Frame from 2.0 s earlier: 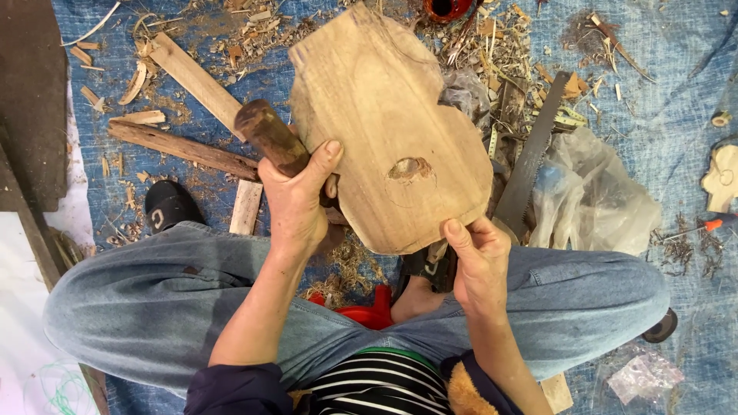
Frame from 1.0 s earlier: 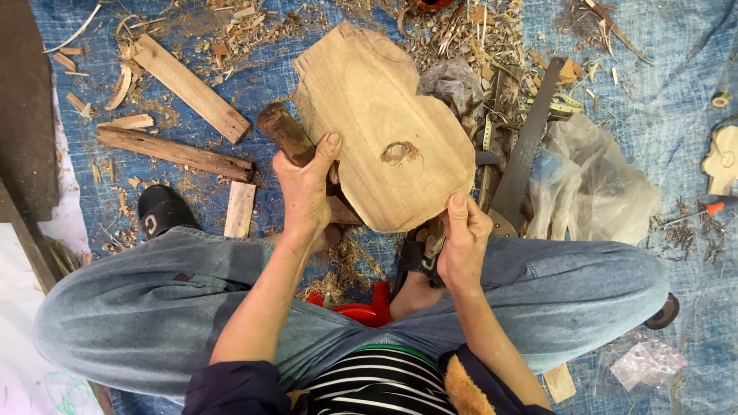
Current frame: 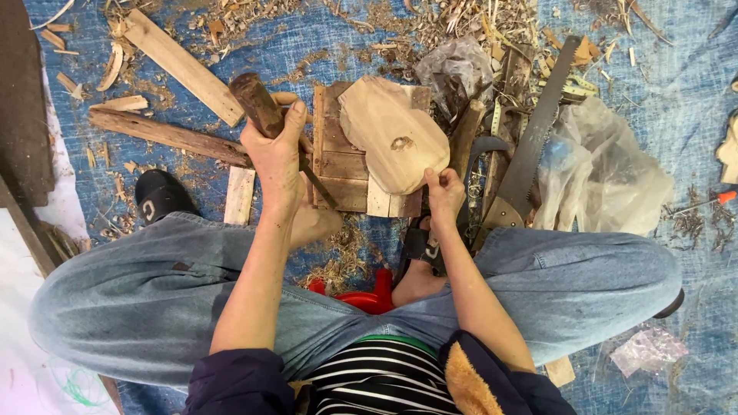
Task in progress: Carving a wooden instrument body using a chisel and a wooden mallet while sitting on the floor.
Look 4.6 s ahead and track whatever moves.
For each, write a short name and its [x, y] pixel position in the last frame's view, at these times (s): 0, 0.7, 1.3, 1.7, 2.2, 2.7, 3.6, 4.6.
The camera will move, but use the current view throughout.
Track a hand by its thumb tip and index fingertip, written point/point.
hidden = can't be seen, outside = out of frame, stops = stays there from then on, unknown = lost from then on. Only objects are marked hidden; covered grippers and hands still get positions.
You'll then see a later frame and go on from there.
light wooden instrument body: [392, 134] [375, 129] stops
wooden-handled chisel: [280, 138] [288, 134] [285, 132] [276, 140] [340, 143] [309, 167] [280, 189] [310, 126]
wooden club mallet: [462, 148] [462, 148] [462, 148] [451, 159] [459, 162] [454, 165] [447, 174] [441, 166]
left hand: [300, 103]/[291, 97] [304, 97]/[286, 94] [289, 87]/[280, 94] [280, 96]/[272, 101] [384, 138]/[366, 130] [334, 117]/[295, 107] [202, 149]/[218, 158] [323, 88]/[319, 103]
right hand: [428, 169]/[432, 178] [447, 162]/[452, 159] [439, 149]/[443, 143] [437, 182]/[459, 179] [440, 181]/[457, 179] [433, 178]/[453, 181] [436, 184]/[448, 195] [422, 185]/[433, 193]

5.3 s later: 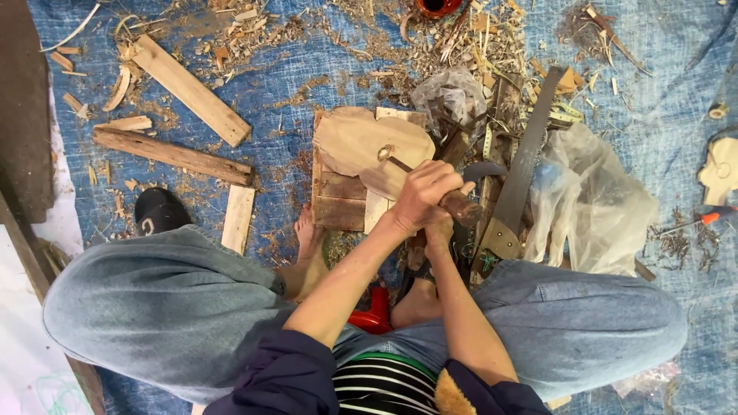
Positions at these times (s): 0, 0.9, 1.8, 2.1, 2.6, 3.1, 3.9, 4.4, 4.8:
wooden-handled chisel: [431, 188] [432, 174] [328, 148] [304, 152] [391, 143] [372, 124] [383, 138] stops
left hand: [470, 183]/[457, 191] [453, 170]/[455, 174] [356, 119]/[351, 132] [324, 114]/[324, 140] [420, 124]/[410, 138] [402, 106]/[393, 124] [416, 125]/[402, 138] stops
right hand: [425, 205]/[435, 210] [426, 208]/[440, 208] [414, 217]/[433, 216] [421, 208]/[444, 204] stops

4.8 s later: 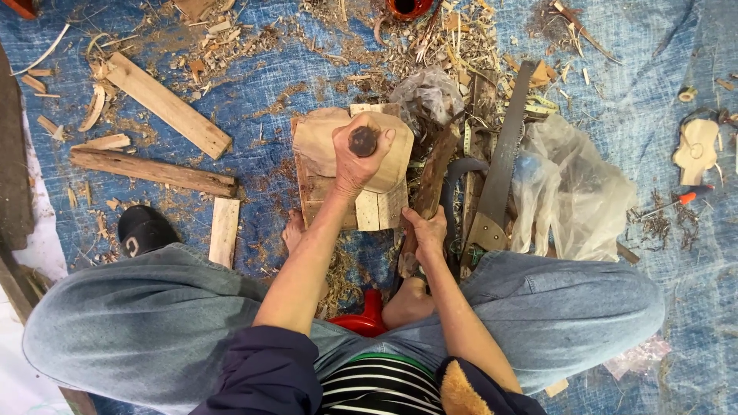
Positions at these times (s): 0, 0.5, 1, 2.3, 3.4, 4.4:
wooden-handled chisel: [363, 142] [385, 143] [395, 158] [403, 159] [411, 184] [414, 147]
wooden club mallet: [429, 193] [435, 169] [488, 131] [427, 145] [435, 216] [455, 172]
left hand: [391, 127]/[379, 140] [407, 145]/[397, 145] [417, 151]/[411, 154] [424, 162]/[409, 164] [433, 194]/[431, 183] [437, 142]/[427, 144]
right hand: [403, 207]/[422, 205] [410, 213]/[439, 194] [437, 211]/[488, 190] [435, 214]/[468, 189] [414, 221]/[431, 214] [429, 183]/[446, 177]

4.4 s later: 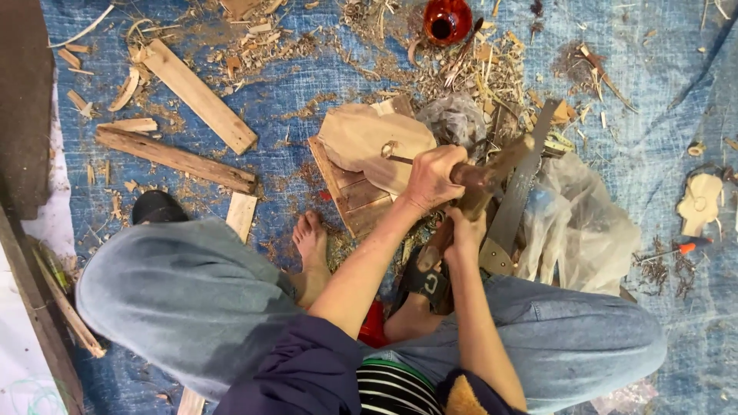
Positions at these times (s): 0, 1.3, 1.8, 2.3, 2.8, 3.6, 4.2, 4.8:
wooden-handled chisel: [445, 171] [436, 162] [432, 168] [441, 168] [439, 166] [442, 172] [437, 186] [439, 168]
wooden club mallet: [475, 198] [496, 180] [526, 171] [681, 171] [700, 271] [555, 189] [510, 223] [601, 224]
left hand: [468, 169]/[459, 170] [454, 159]/[441, 167] [455, 165]/[443, 169] [455, 167]/[444, 171] [454, 163]/[441, 167] [455, 174]/[452, 171] [461, 178]/[450, 184] [464, 157]/[450, 166]
right hand: [450, 206]/[465, 202] [460, 233]/[492, 221] [487, 236]/[523, 220] [538, 241]/[575, 229] [573, 254]/[603, 242] [491, 247]/[502, 237] [461, 258]/[471, 257] [514, 264]/[539, 263]

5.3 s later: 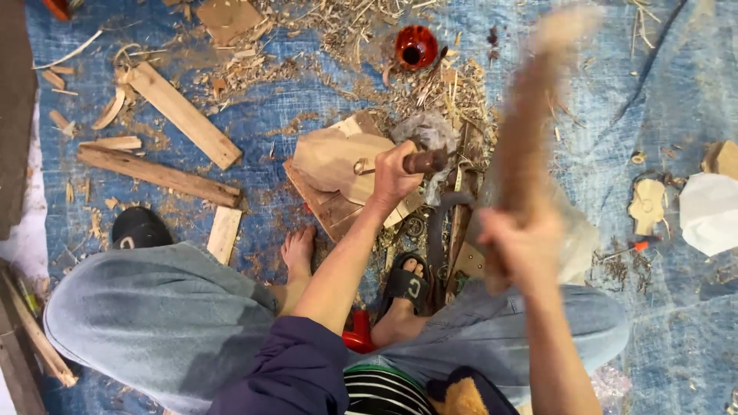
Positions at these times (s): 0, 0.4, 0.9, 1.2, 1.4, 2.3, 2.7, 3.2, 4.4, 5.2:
wooden-handled chisel: [408, 164] [411, 157] [409, 158] [408, 160] [407, 160] [408, 210] [402, 216] [314, 141] [327, 158] [398, 200]
wooden club mallet: [528, 150] [488, 152] [548, 139] [459, 158] [620, 160] [450, 215] [445, 222] [431, 231] [418, 226] [423, 219]
left hand: [430, 155]/[419, 162] [429, 157]/[418, 160] [429, 153]/[419, 157] [423, 156]/[416, 160] [426, 158]/[414, 161] [435, 211]/[425, 206] [429, 217]/[420, 218] [325, 117]/[318, 124] [363, 141]/[353, 154] [433, 196]/[417, 204]
right hand: [487, 216]/[508, 208] [461, 219]/[479, 206] [500, 213]/[514, 210] [441, 217]/[453, 213] [533, 206]/[550, 196] [429, 227]/[432, 228] [427, 232]/[426, 235] [414, 238]/[419, 240] [393, 239]/[409, 244] [393, 238]/[404, 244]

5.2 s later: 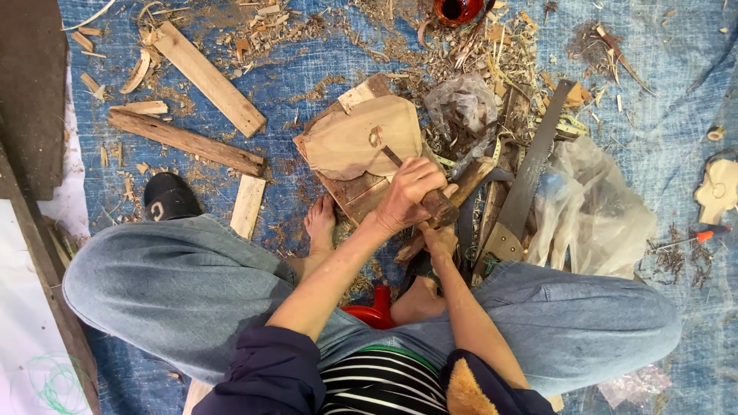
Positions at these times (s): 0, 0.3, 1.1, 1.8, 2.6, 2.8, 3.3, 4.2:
wooden-handled chisel: [419, 186] [419, 186] [418, 182] [418, 179] [424, 164] [415, 156] [425, 155] [424, 155]
wooden club mallet: [452, 202] [452, 202] [452, 202] [450, 206] [472, 175] [680, 189] [629, 181] [605, 165]
left hand: [458, 184]/[439, 191] [457, 182]/[438, 191] [456, 176]/[438, 185] [454, 171]/[437, 181] [452, 147]/[432, 163] [435, 151]/[429, 156] stops
right hand: [418, 220]/[430, 227] [417, 220]/[429, 227] [418, 221]/[433, 230] [419, 221]/[434, 229] [441, 217]/[472, 197] [519, 221]/[522, 216] [498, 220]/[524, 202] [498, 244]/[522, 246]

